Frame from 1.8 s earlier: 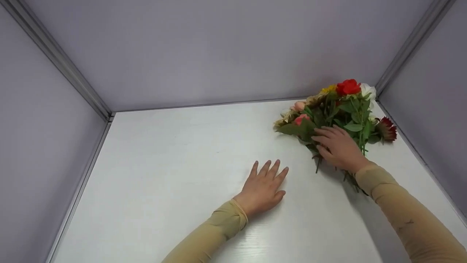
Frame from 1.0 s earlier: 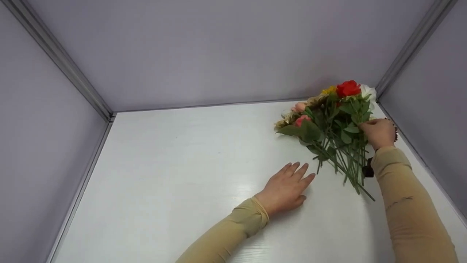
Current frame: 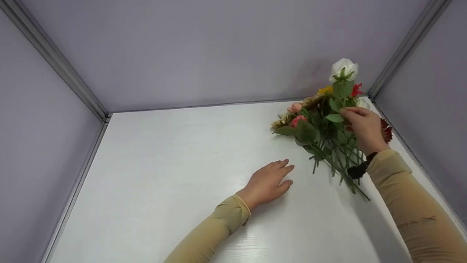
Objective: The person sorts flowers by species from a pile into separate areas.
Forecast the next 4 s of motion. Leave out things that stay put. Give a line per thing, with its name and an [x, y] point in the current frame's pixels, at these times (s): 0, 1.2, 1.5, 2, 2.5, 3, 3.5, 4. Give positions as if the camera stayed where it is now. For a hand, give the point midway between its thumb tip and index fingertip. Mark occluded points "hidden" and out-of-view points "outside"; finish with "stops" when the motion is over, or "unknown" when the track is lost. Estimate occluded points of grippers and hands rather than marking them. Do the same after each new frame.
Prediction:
white rose: [344, 104] [263, 132] [263, 134] [246, 134] [158, 135] [133, 143] stops
left hand: [292, 172] [267, 170] [266, 172] [245, 167] [156, 162] [127, 169] [129, 168] [131, 171]
right hand: [340, 110] [266, 139] [262, 146] [249, 145] [219, 160] [202, 169] [208, 168] unknown

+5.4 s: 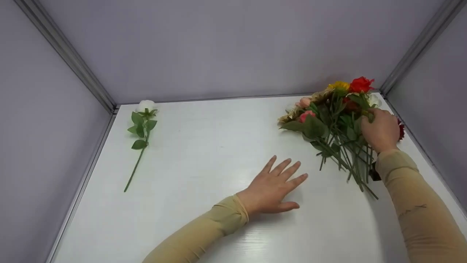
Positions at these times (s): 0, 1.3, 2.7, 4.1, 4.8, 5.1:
red rose: [363, 108] [366, 116] [295, 113] [257, 129] [154, 133] [149, 135]
right hand: [364, 113] [372, 131] [294, 124] [258, 136] [201, 159] [195, 165]

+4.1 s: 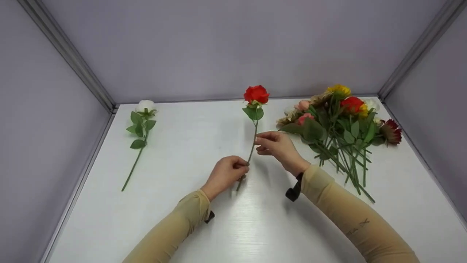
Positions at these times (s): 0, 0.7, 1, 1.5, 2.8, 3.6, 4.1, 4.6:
red rose: [256, 130] [153, 133] [148, 135] [149, 134] [152, 135] stops
left hand: [247, 166] [138, 158] [137, 160] [138, 161] [142, 161] [173, 146] [261, 167] [316, 197]
right hand: [257, 137] [199, 160] [193, 165] unknown

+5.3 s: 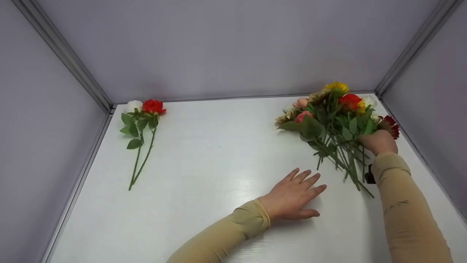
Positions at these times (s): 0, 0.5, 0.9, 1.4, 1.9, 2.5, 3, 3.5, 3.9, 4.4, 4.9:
white tulip: [367, 131] [367, 122] [314, 119] [272, 131] [266, 133] [257, 135] [207, 136] [192, 136] stops
left hand: [322, 198] [314, 190] [288, 166] [268, 171] [265, 175] [256, 169] [206, 161] [189, 157] [191, 156] [191, 156] [216, 144]
right hand: [361, 141] [359, 126] [314, 119] [272, 134] [265, 137] [256, 138] [226, 149] unknown

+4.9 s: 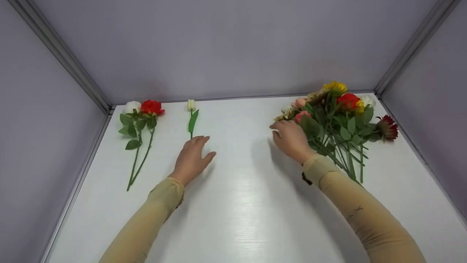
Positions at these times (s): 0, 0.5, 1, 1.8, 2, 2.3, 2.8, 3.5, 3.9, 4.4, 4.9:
red rose: [351, 126] [351, 126] [351, 126] [351, 126] [351, 127] [354, 127] [361, 122] [279, 124] [264, 127] [259, 131] [257, 133]
left hand: [214, 145] [278, 173] [313, 203] [326, 205] unknown
right hand: [272, 129] [342, 120] [357, 140] [347, 149] [347, 148] [352, 147] [353, 136] [274, 137] [260, 138] [258, 142] [256, 145]

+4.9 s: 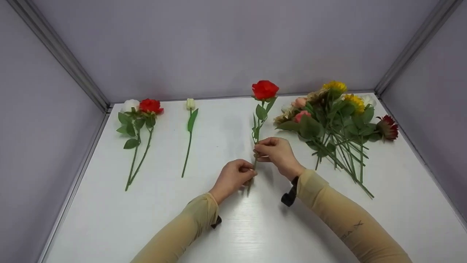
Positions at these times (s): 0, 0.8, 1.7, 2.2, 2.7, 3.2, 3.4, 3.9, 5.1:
red rose: [258, 134] [165, 127] [134, 133] stops
left hand: [256, 170] [165, 158] [130, 163] [128, 157] [173, 144] [245, 163] [267, 173] [304, 180] [313, 185]
right hand: [256, 145] [219, 153] unknown

